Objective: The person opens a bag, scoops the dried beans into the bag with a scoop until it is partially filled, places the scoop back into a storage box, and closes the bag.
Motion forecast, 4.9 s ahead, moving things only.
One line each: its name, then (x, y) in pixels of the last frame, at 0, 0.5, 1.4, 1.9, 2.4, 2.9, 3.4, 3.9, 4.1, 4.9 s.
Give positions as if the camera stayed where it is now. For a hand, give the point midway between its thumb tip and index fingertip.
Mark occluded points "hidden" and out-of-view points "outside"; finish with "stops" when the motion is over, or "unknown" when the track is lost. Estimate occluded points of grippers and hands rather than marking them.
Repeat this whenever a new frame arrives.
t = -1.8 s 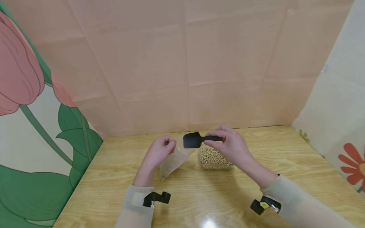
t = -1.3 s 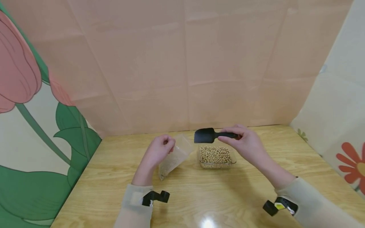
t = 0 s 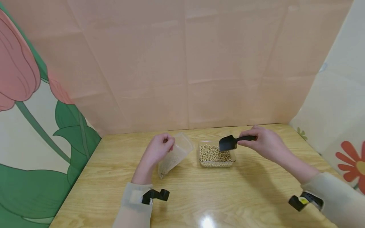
black plastic scoop: (233, 142) (233, 144) (226, 147) (223, 149) (220, 150) (219, 150) (220, 148) (222, 145) (223, 142) (216, 138)
right hand: (245, 141) (243, 144) (237, 145) (234, 148) (231, 149) (231, 149) (234, 148) (237, 146) (238, 144) (233, 138)

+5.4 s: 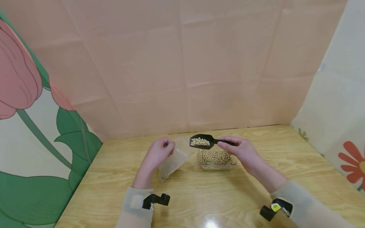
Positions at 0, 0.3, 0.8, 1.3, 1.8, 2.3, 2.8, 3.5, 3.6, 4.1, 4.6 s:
black plastic scoop: (208, 141) (204, 141) (200, 142) (197, 143) (198, 143) (199, 142) (210, 139) (226, 151) (226, 152) (226, 156) (225, 156)
left hand: (180, 147) (179, 147) (180, 147) (180, 147) (179, 146) (178, 146) (177, 145) (173, 143) (173, 142) (175, 141) (175, 140)
right hand: (225, 141) (220, 140) (215, 142) (212, 142) (212, 142) (213, 141) (226, 138) (240, 149) (239, 151) (239, 154) (237, 148)

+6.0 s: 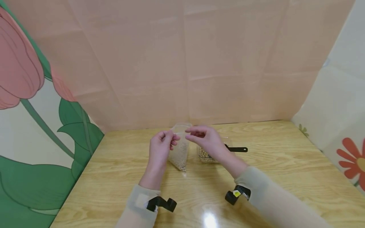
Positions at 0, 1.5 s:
left hand: (181, 133) (173, 125)

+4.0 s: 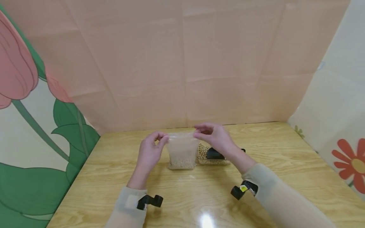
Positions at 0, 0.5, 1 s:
right hand: (200, 131) (186, 135) (183, 138)

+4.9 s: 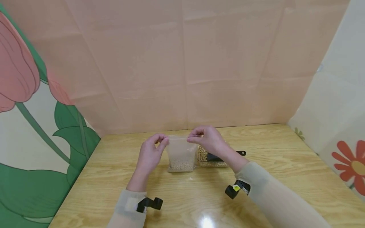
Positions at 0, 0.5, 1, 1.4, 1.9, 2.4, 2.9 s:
right hand: (196, 140) (197, 139) (200, 140) (204, 140) (203, 141) (203, 142) (200, 144)

